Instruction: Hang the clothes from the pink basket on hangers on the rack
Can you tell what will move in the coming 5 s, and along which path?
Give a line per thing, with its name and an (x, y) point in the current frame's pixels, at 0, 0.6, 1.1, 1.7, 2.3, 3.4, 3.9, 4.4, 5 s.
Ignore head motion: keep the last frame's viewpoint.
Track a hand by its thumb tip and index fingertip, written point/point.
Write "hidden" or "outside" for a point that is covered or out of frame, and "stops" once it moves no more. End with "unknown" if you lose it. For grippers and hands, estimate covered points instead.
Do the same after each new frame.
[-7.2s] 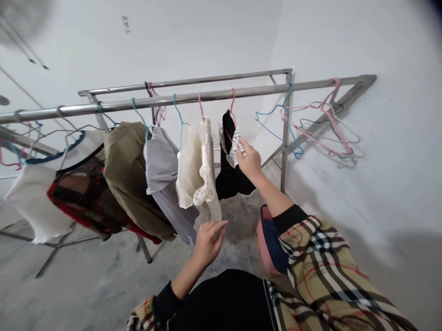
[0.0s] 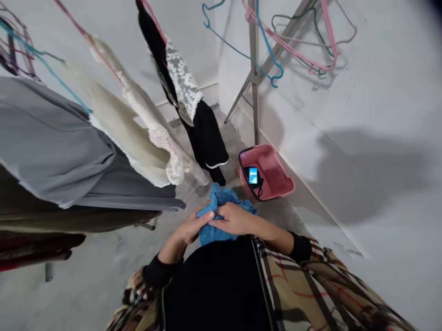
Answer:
blue blouse: (221, 213) (226, 211) (211, 193) (212, 193) (250, 200) (218, 244) (207, 227) (223, 207) (229, 209)
blue wire hanger: (245, 41) (245, 41) (245, 41) (245, 41) (245, 41) hidden (285, 66) (268, 195) (262, 192)
left hand: (211, 212)/(218, 202) (224, 206)/(223, 211) (174, 173)/(192, 172) (176, 183)/(194, 182) (227, 201)/(218, 191) (215, 212)/(215, 213) (185, 203)/(191, 201) (207, 197)/(206, 190) (219, 205)/(214, 190)
right hand: (208, 223)/(209, 226) (217, 229)/(217, 220) (247, 216)/(241, 210) (238, 180)/(229, 169) (235, 171)/(224, 170) unknown

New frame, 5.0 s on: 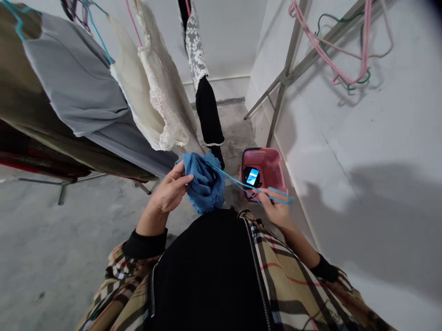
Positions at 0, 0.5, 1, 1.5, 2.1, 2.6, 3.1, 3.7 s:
blue blouse: (204, 183) (194, 182) (203, 186) (202, 193) (199, 190) (197, 190) (198, 189) (197, 183)
blue wire hanger: (245, 185) (236, 190) (220, 173) (211, 165) (196, 166) (180, 163) stops
left hand: (196, 175)/(198, 163) (188, 170)/(188, 157) (201, 181)/(210, 171) (195, 176)/(200, 166) (174, 180)/(177, 171) (158, 179)/(158, 171) (161, 181)/(161, 174) (162, 180)/(164, 174)
right hand: (260, 194)/(253, 192) (252, 190)/(246, 192) (225, 173)/(222, 181) (232, 174)/(236, 174) (238, 172)/(234, 170) (249, 171)/(245, 163) (252, 169)/(247, 161) (237, 168)/(234, 152)

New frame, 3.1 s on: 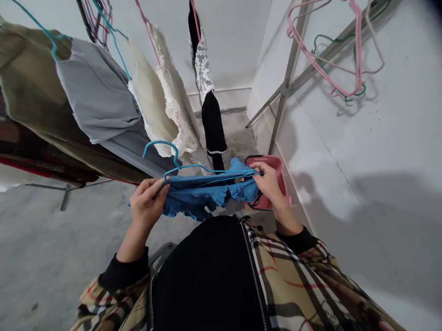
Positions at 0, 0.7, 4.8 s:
blue blouse: (203, 194) (203, 188) (259, 83)
left hand: (168, 186)/(168, 179) (169, 185)/(171, 179) (154, 217)/(152, 205)
right hand: (255, 175)/(250, 168) (241, 175)/(238, 159) (223, 174)/(228, 164)

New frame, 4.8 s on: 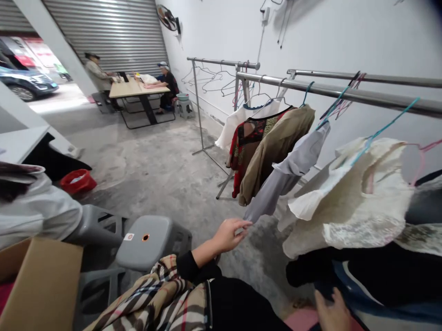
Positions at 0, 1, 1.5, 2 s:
olive green garment: (276, 147) (268, 147) (274, 145) (288, 130)
light gray garment: (290, 175) (304, 167) (303, 168) (300, 160)
left hand: (245, 232)/(252, 224) (249, 169)/(254, 168) (253, 171)/(254, 171) (272, 209)/(271, 205)
right hand: (317, 286)/(329, 284) (302, 199)/(305, 202) (287, 210)/(292, 211) (256, 217)/(256, 218)

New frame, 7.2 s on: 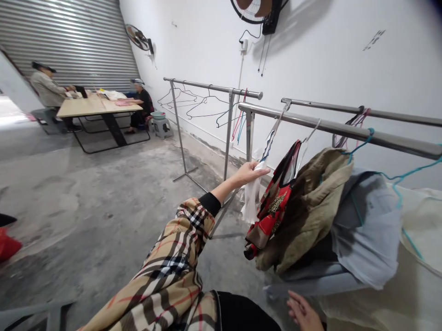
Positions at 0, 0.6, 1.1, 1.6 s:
white top with blue trim: (253, 188) (249, 194) (254, 197) (242, 274)
left hand: (271, 170)/(261, 175) (261, 180)/(253, 185) (253, 191)/(246, 197) (284, 263)/(284, 258)
right hand: (289, 297)/(287, 297) (282, 274)/(275, 265) (272, 272)/(265, 263) (253, 268)/(256, 249)

